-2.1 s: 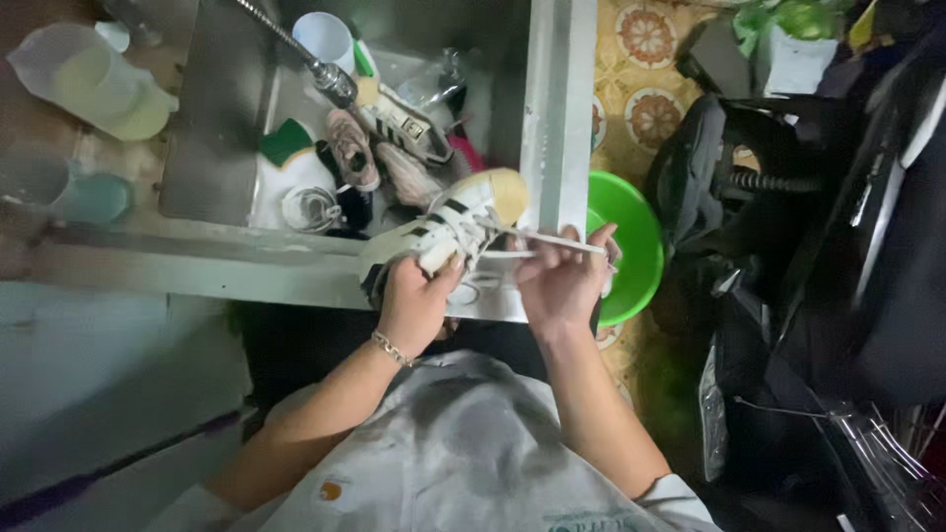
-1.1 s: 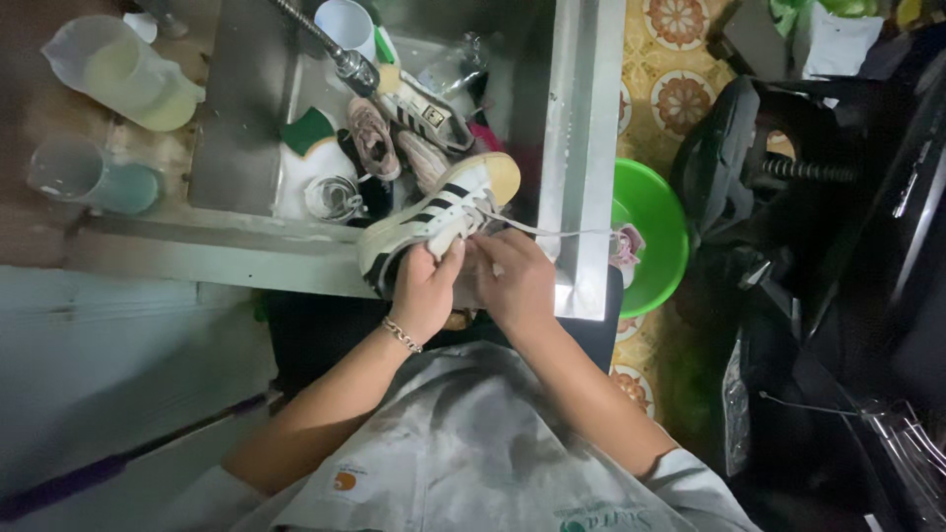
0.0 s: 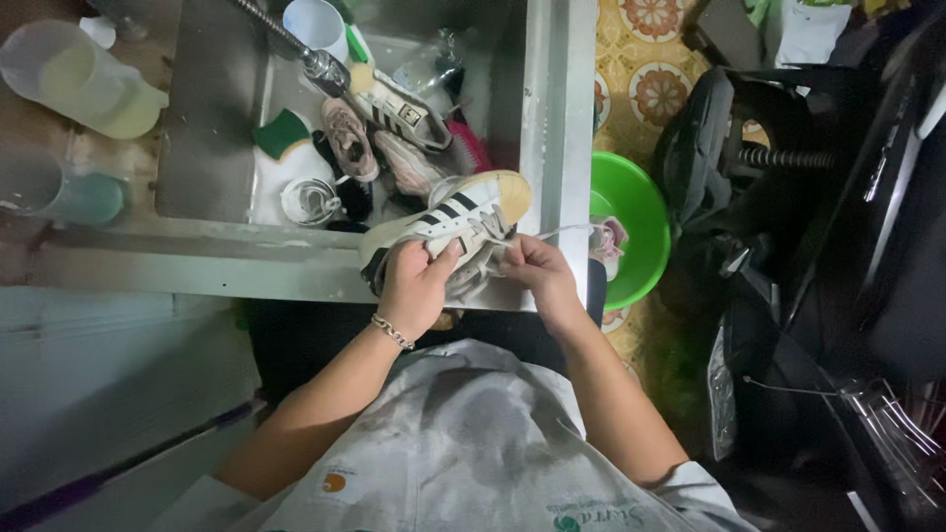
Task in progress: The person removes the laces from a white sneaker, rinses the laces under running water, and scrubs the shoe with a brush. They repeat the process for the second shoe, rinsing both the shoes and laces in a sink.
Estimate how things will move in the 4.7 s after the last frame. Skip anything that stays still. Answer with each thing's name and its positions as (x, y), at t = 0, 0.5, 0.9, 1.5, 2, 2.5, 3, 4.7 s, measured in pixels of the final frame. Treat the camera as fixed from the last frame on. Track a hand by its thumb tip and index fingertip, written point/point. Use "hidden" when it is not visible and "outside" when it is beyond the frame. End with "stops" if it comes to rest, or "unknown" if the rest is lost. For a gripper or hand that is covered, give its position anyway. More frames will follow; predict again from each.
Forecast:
white sneaker with black stripes: (448, 225) (441, 223) (442, 233) (445, 245) (446, 255) (447, 251) (444, 250) (445, 284)
white shoelace: (497, 239) (500, 234) (513, 248) (512, 250) (500, 251) (497, 265) (486, 275) (615, 335)
left hand: (457, 232)/(462, 237) (452, 242)/(459, 242) (459, 248)/(465, 239) (477, 250)/(477, 276) (472, 278)/(462, 312) (458, 249)/(468, 286) (449, 228)/(444, 277) (462, 294)/(448, 289)
right hand: (503, 259)/(518, 267) (528, 219)/(517, 239) (598, 213)/(572, 255) (527, 277)/(538, 256) (489, 258)/(499, 256) (486, 271)/(502, 268) (467, 294)/(492, 299) (901, 197)/(906, 197)

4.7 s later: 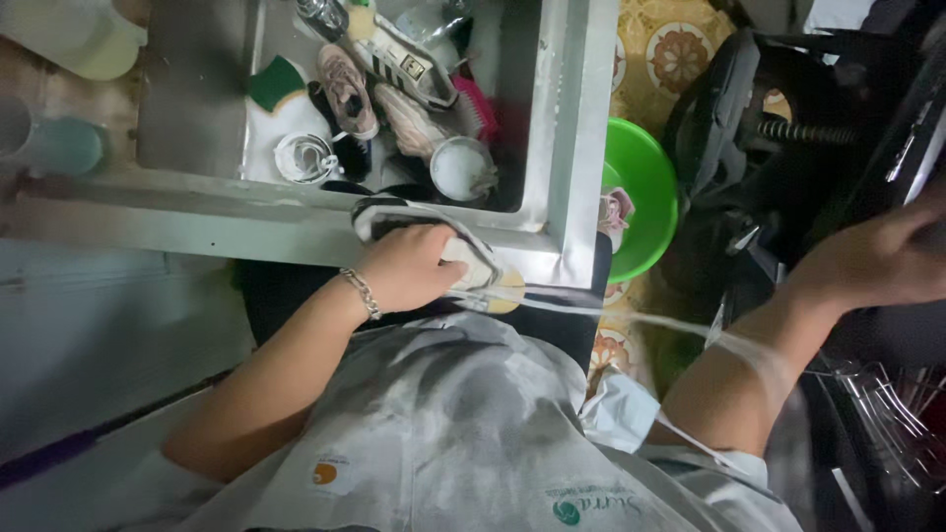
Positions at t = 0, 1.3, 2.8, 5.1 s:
white sneaker with black stripes: (446, 254) (429, 216) (441, 200) (370, 109)
white shoelace: (621, 315) (496, 254) (541, 232) hidden
left hand: (464, 266)/(449, 260) (463, 221)/(444, 229) (464, 219)/(443, 194) (371, 133)/(352, 108)
right hand: outside (476, 254)/(494, 272) (615, 210)/(572, 255) outside

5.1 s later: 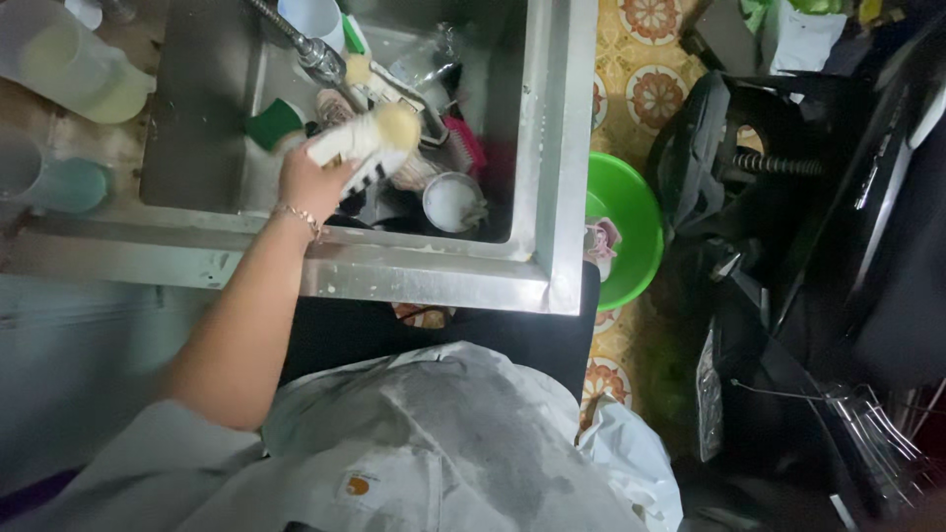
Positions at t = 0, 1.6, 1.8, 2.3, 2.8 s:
white sneaker with black stripes: (359, 145) (295, 128) stops
white shoelace: hidden hidden hidden (448, 158) (425, 129)
left hand: (360, 166)/(342, 144) (357, 232)/(361, 229) (357, 233)/(362, 231) (398, 141)/(413, 141) (424, 83)/(467, 87)
right hand: outside (380, 151)/(369, 128) (381, 158)/(371, 133) (454, 135)/(450, 157) (403, 148)/(443, 72)

